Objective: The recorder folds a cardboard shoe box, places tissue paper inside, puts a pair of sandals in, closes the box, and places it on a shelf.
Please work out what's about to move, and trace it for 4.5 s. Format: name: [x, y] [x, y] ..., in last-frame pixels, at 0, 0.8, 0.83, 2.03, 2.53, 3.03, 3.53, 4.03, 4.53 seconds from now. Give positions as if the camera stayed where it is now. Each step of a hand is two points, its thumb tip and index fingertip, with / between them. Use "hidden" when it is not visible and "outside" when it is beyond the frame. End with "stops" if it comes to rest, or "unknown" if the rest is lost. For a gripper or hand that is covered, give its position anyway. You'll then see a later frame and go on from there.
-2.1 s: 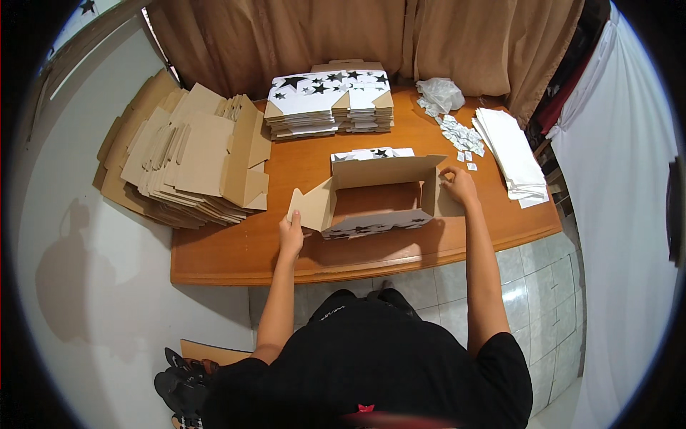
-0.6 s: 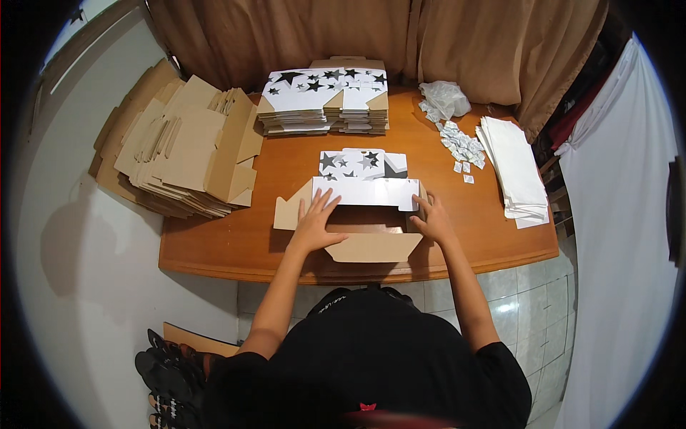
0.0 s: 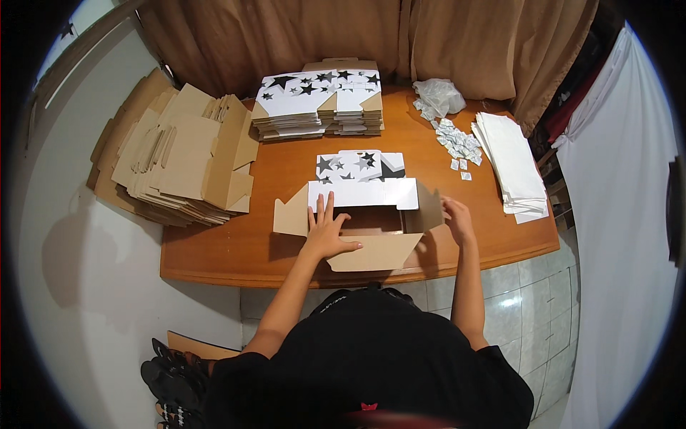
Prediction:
star-patterned cardboard shoe box: [364, 211] [362, 210] [362, 210] [362, 209] [362, 204] [362, 204] [361, 201] [334, 163] [339, 190]
left hand: [359, 251]/[347, 210] [348, 229]/[327, 196] [341, 222]/[318, 192] [338, 259]/[342, 231] [340, 206]/[324, 190] [336, 207]/[316, 190] [324, 223]/[313, 222] [342, 194]/[304, 167] [386, 237]/[393, 230]
right hand: [448, 198]/[437, 203] [388, 208]/[409, 182] [388, 208]/[409, 181] [385, 198]/[404, 174] [389, 199]/[403, 177] [389, 206]/[398, 177] [389, 203]/[392, 178] [388, 183]/[397, 166] [389, 192]/[388, 194]

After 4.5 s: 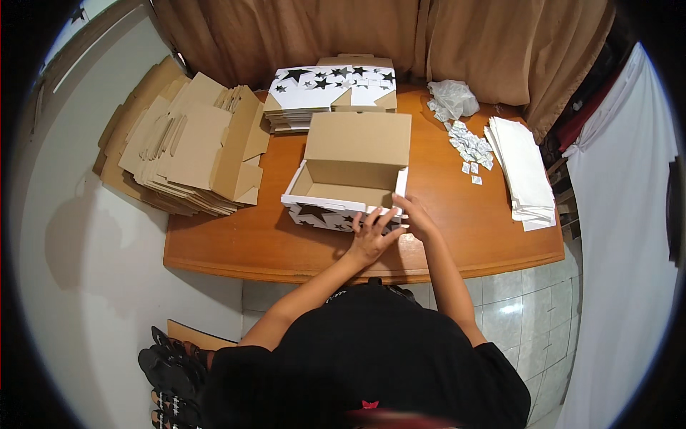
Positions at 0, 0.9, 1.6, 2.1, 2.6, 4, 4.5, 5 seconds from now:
star-patterned cardboard shoe box: [348, 188] [369, 191] [381, 181] stops
white tissue paper sheet: [522, 168] [522, 168] [522, 168] [528, 167] [533, 171] [384, 183] [386, 180] [380, 172]
left hand: [393, 237]/[401, 231] [342, 220]/[342, 210] [458, 217]/[459, 201] [493, 215]/[496, 200] [499, 192]/[491, 193] [348, 183]/[342, 170] [372, 185]/[368, 181] [394, 204]/[386, 206]
right hand: [398, 192]/[397, 194] [422, 202]/[429, 200] [505, 212]/[510, 210] [514, 209]/[518, 200] [524, 195]/[525, 194] [394, 168]/[397, 145] [390, 169]/[392, 144] unknown

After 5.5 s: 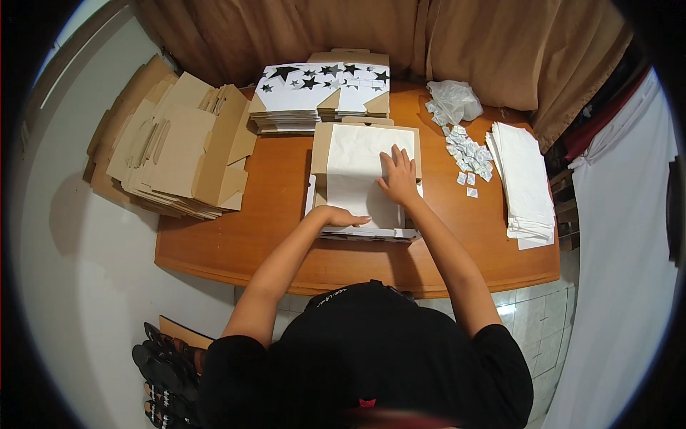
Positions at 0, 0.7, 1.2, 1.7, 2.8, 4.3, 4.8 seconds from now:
pair of black jeweled sandals: hidden [166, 401] [166, 401] [166, 401] [167, 414] [343, 188] [369, 200]
left hand: [372, 221]/[355, 226] [328, 222]/[327, 213] [258, 316]/[253, 307] [193, 417]/[192, 420] [179, 422]/[181, 418] [324, 215]/[321, 204] [321, 210]/[320, 194]
right hand: [380, 180]/[383, 154] [344, 214]/[339, 186] [272, 317]/[259, 307] [216, 399]/[205, 396] [187, 405]/[176, 398] [371, 195]/[366, 170] [383, 200]/[377, 182]

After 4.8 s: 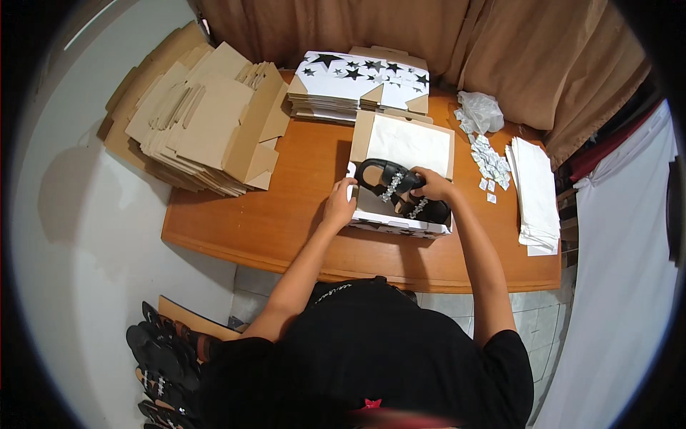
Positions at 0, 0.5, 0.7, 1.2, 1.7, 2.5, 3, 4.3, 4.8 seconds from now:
white tissue paper sheet: [407, 157] [407, 157] [407, 157] [400, 162] [404, 184] hidden hidden [404, 201] [396, 201]
pair of black jeweled sandals: [402, 193] [392, 207] stops
right hand: [413, 194]/[408, 177] [401, 207]/[393, 193] [398, 206]/[394, 191] [441, 163]/[457, 158] [455, 193]/[458, 180] [421, 224]/[436, 206] [421, 219]/[436, 205] [433, 179]/[437, 171] [419, 202]/[436, 189]

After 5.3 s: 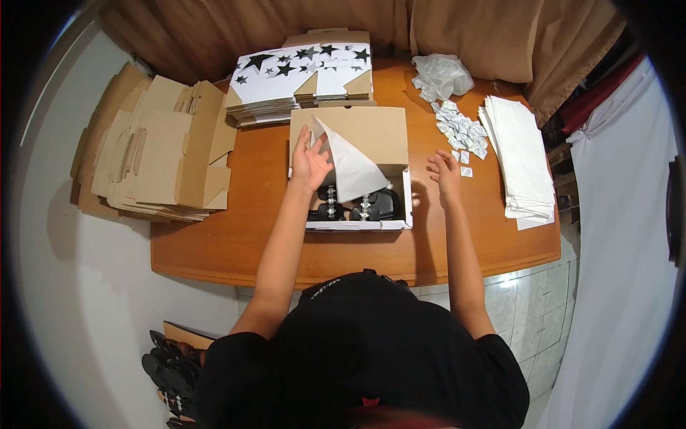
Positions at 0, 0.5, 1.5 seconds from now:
white tissue paper sheet: [352, 169] [361, 158] [347, 157]
small silica gel packet: [466, 172] [461, 171] [325, 201]
left hand: [310, 133]/[312, 126] [331, 129]/[339, 123] [324, 144]/[311, 125]
right hand: [436, 156]/[436, 152] [459, 174]/[467, 168] [369, 186]/[385, 156]

